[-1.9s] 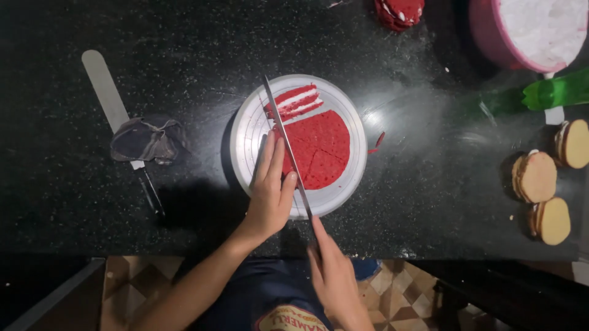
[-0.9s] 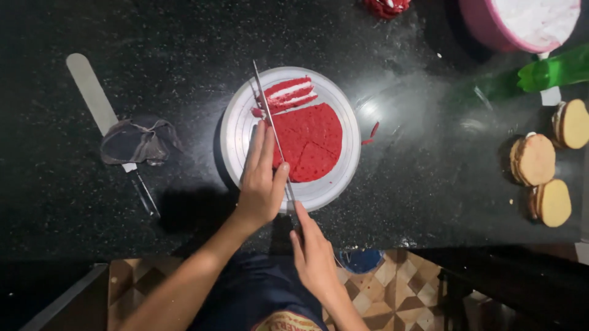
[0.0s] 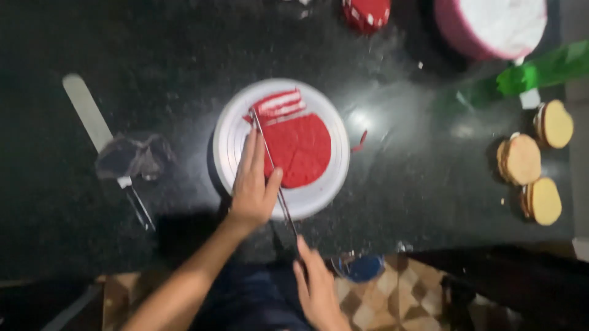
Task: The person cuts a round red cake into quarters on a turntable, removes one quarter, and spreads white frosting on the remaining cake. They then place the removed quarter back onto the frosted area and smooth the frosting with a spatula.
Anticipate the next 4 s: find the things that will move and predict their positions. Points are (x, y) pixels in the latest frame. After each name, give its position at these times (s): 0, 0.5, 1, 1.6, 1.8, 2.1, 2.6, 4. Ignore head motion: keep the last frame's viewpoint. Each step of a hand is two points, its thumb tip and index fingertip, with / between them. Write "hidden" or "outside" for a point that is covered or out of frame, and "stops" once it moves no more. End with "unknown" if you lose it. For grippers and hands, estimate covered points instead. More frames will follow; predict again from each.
long serrated knife with wooden handle: (278, 187) (285, 212) (291, 211) (293, 210) (287, 204) (271, 197) (331, 167) (365, 161)
red cake slice with white filling: hidden hidden hidden (272, 173) (269, 166) (243, 158) (184, 135) (196, 36)
left hand: (277, 169)/(258, 134) (284, 172)/(265, 135) (287, 175)/(264, 137) (277, 180)/(254, 137) (276, 174)/(253, 135) (232, 152)/(221, 122) (154, 123)/(182, 108) (210, 51)/(194, 14)
right hand: (297, 270)/(303, 245) (300, 273)/(303, 253) (312, 285)/(311, 265) (318, 292)/(320, 274) (307, 286)/(310, 266) (305, 274)/(302, 255) (328, 246)/(339, 225) (358, 209)/(367, 192)

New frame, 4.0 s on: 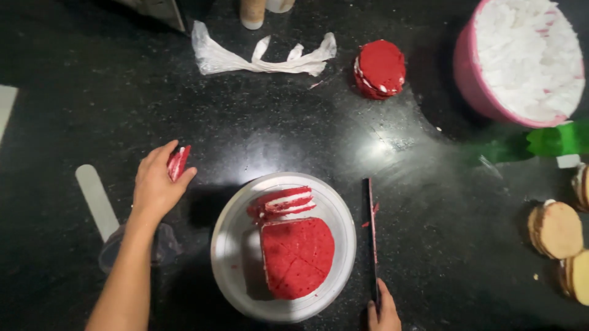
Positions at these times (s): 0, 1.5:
long serrated knife with wooden handle: (374, 244) (388, 243)
red cake slice with white filling: (179, 163) (170, 180)
left hand: (194, 174)/(176, 143) (207, 212)/(194, 184)

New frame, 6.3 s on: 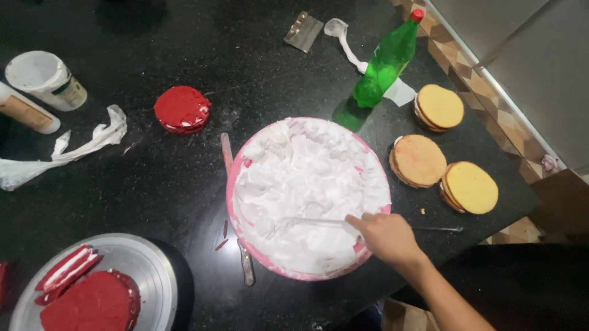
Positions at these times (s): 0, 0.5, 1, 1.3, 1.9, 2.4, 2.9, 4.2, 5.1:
metal frosting spatula with black handle: (364, 225) (369, 232) (404, 221) (379, 220) (348, 232) (334, 219) (342, 248) (329, 225) (334, 223)
pink bowl of white frosting: (309, 198) (309, 198) (309, 198) (261, 192) (246, 197) (236, 199) (231, 220) (201, 246) (171, 257)
right hand: (366, 234)/(350, 219) (355, 239)/(346, 231) (388, 223)/(379, 213) (372, 229)/(363, 220) (327, 241)/(321, 234) (326, 229)/(319, 222) (311, 251)/(309, 238) (305, 236)/(301, 225) (320, 229)/(312, 222)

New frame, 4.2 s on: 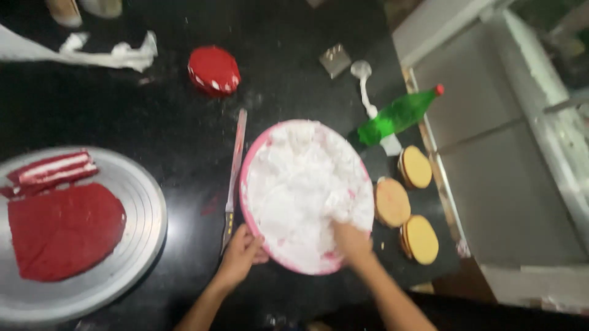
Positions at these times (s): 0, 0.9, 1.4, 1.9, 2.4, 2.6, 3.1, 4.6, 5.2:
metal frosting spatula with black handle: (348, 237) (347, 239) (313, 274) (326, 290) (381, 278) (384, 259) (379, 260) (124, 210) (117, 217)
round silver cake turntable: (66, 234) (66, 234) (66, 234) (66, 234) (64, 215) (37, 195) outside outside outside
large red velvet cake: (64, 231) (64, 231) (64, 231) (64, 231) (62, 216) (31, 195) outside outside outside
red cake slice with white filling: (53, 172) (53, 172) (53, 172) (53, 172) (43, 152) (19, 126) outside hidden hidden
pink bowl of white frosting: (306, 197) (307, 193) (159, 297) stops
left hand: (261, 233)/(261, 227) (265, 236)/(264, 229) (260, 243)/(257, 237) (169, 299)/(177, 285) (146, 276)/(147, 257) (147, 239)/(154, 223) (143, 239)/(145, 220) (108, 258)/(107, 252) (106, 243)/(99, 237)
right hand: (324, 236)/(320, 225) (333, 237)/(327, 228) (314, 295)/(307, 265) (322, 288)/(318, 289) (375, 271)/(373, 258) (374, 261)/(374, 247) (366, 251)/(370, 237) (117, 232)/(80, 222) (106, 241)/(76, 229)

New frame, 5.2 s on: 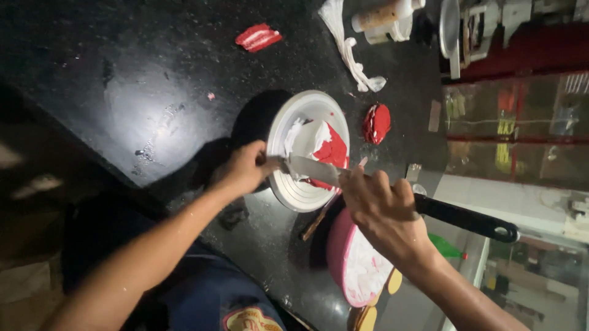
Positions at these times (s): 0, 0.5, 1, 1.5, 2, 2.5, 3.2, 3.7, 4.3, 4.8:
metal frosting spatula with black handle: (396, 195) (391, 188) (392, 193) (397, 179) (405, 191) (402, 189) (404, 203) (373, 196) (384, 184) (352, 195)
round silver cake turntable: (307, 151) (306, 152) (305, 157) (303, 165) (306, 165) (307, 165) (312, 150) (308, 167) (323, 167) (322, 162)
large red velvet cake: (322, 154) (318, 154) (319, 153) (315, 175) (322, 170) (320, 173) (326, 153) (322, 170) (335, 164) (332, 156)
red cake slice with white filling: hidden (323, 190) (309, 196) (324, 201) (319, 144) (333, 149) (336, 179) (338, 201) (340, 210) (338, 207)
left hand: (279, 163)/(273, 152) (277, 156)/(270, 143) (278, 181)/(269, 173) (276, 244)/(271, 236) (276, 203)/(274, 194) (276, 193)/(270, 185) (277, 164)/(276, 155) (261, 177)/(260, 173) (258, 189)/(259, 177) (257, 180)/(261, 172)
right hand: (361, 196)/(348, 172) (351, 193)/(345, 173) (357, 193)/(347, 173) (361, 180)/(349, 161) (368, 188)/(348, 176) (364, 188)/(353, 168) (372, 205)/(353, 187) (366, 197)/(366, 180) (368, 174)/(369, 161) (356, 201)/(346, 185)

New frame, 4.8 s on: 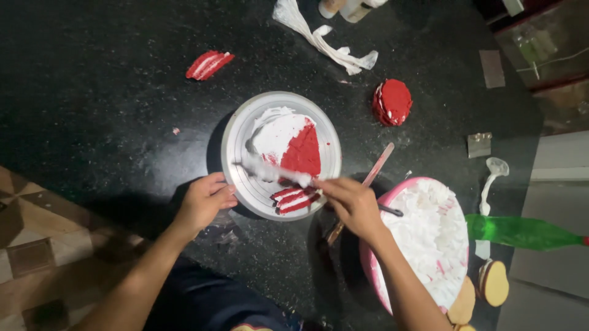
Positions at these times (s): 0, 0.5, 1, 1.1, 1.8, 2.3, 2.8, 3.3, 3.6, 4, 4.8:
metal frosting spatula with black handle: (322, 188) (302, 178) (287, 177) (284, 156) (318, 270) (483, 322) (389, 318) (379, 288) (399, 284) stops
round silver cake turntable: (281, 155) (256, 159) (235, 168) (235, 167) (264, 160) (430, 189) (414, 202) stops
large red velvet cake: (289, 148) (274, 153) (263, 164) (262, 163) (281, 156) (403, 204) stops
red cake slice with white filling: (209, 65) (209, 65) (209, 65) (209, 65) (209, 65) (209, 65) (209, 65) (209, 65) (209, 65) (268, 72) (332, 306)
red cake slice with white filling: (295, 200) (292, 195) (265, 208) (268, 207) (291, 201) (417, 192) stops
left hand: (232, 185)/(237, 177) (239, 194)/(240, 192) (239, 185)/(234, 171) (241, 190)/(237, 180) (247, 198)/(242, 189) (286, 189)/(286, 184) (285, 209)/(290, 194) (275, 168)/(273, 151) (276, 98)/(264, 53) (264, 72)/(256, 55) (319, 308)/(349, 294)
right hand: (332, 195)/(317, 178) (336, 182)/(316, 164) (320, 188)/(299, 166) (320, 174)/(298, 148) (319, 286)/(323, 272) (418, 304)/(443, 310) (347, 316)/(366, 309) (346, 289)/(366, 279) (350, 255)/(362, 247) (348, 253)/(360, 243) (331, 257)/(310, 243)

